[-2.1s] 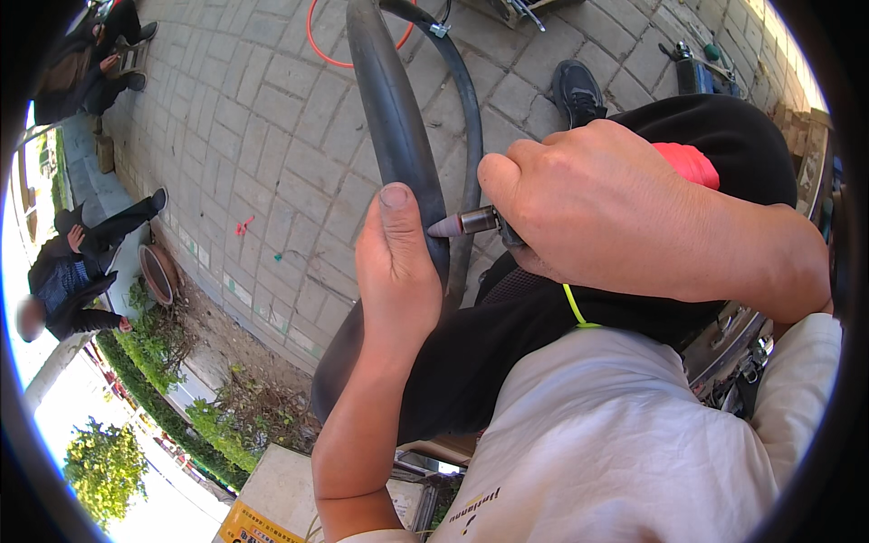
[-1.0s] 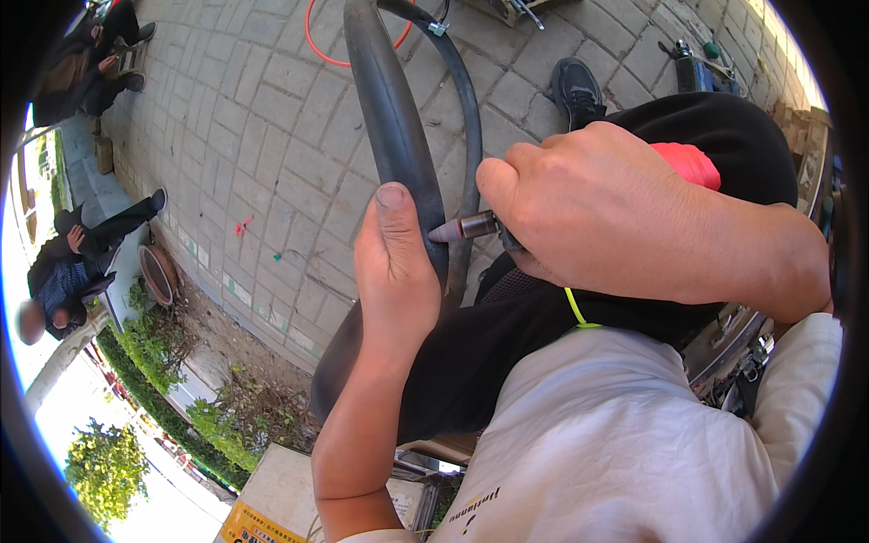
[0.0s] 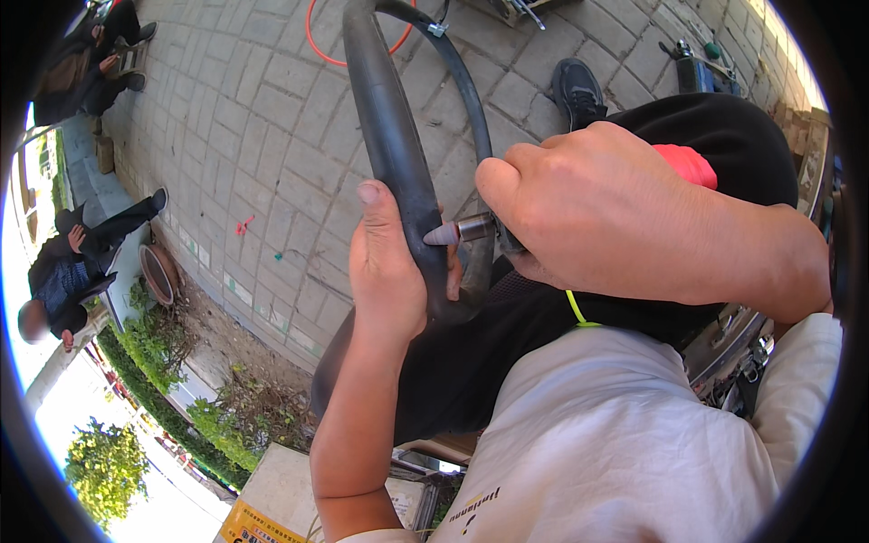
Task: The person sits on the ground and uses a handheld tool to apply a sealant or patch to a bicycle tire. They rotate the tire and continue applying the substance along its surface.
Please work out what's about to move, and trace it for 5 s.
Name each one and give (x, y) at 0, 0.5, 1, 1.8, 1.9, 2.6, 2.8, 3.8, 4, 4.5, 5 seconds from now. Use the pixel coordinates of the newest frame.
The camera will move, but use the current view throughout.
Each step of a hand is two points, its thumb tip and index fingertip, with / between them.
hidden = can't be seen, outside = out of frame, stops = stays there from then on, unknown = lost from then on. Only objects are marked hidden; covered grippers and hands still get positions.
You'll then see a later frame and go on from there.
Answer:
black rubber inner tube: (394, 147) (393, 148) (381, 153) (391, 152) (395, 147) (296, 165) (280, 180) (354, 127) (374, 115) (396, 109) (411, 95)
red and black rotary grinder: (570, 205) (569, 207) (569, 199) (571, 206) (570, 199) outside (549, 60) (555, 134) (550, 143) (571, 145) (577, 142)
left hand: (353, 176)/(435, 214) (358, 174)/(437, 212) (331, 181)/(428, 208) (343, 179)/(438, 204) (344, 175)/(439, 193) (250, 197)/(329, 168) (320, 218)/(321, 158) (428, 186)/(364, 129) (445, 182)/(383, 123) (465, 182)/(398, 118) (470, 185)/(401, 115)
right hand: (533, 243)/(542, 201) (533, 246)/(542, 206) (540, 234)/(544, 192) (537, 241)/(544, 198) (535, 239)/(541, 194) outside (458, 52)/(477, 30) (503, 175)/(509, 124) (505, 176)/(511, 131) (524, 179)/(531, 132) (529, 183)/(536, 134)

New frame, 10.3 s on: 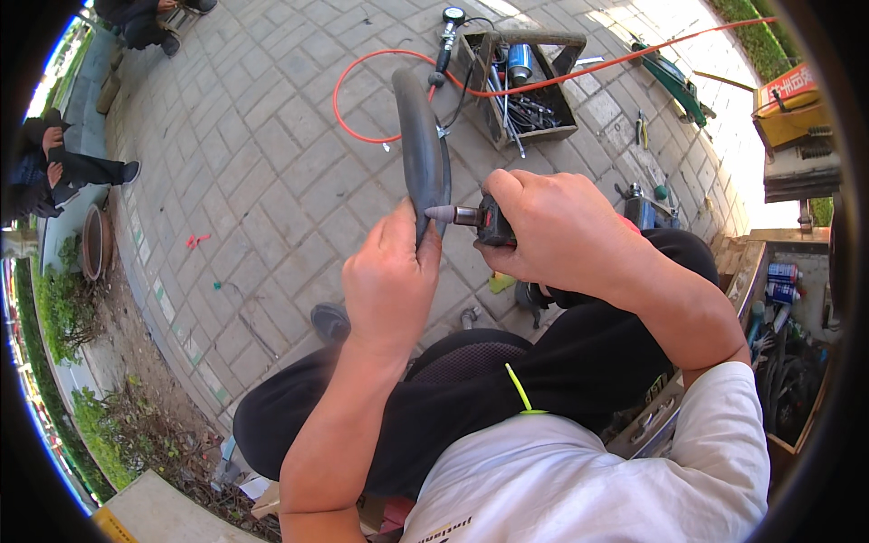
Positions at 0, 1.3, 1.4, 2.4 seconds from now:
black rubber inner tube: (424, 157) (423, 160) (423, 161) (424, 181)
red and black rotary grinder: (532, 223) (535, 219) (536, 217) (541, 326)
left hand: (432, 231)/(416, 199) (437, 220)/(406, 194) (442, 221)/(409, 194) (402, 210)/(434, 221)
right hand: (494, 245)/(511, 206) (481, 250)/(509, 210) (480, 254)/(509, 213) (481, 297)/(448, 274)

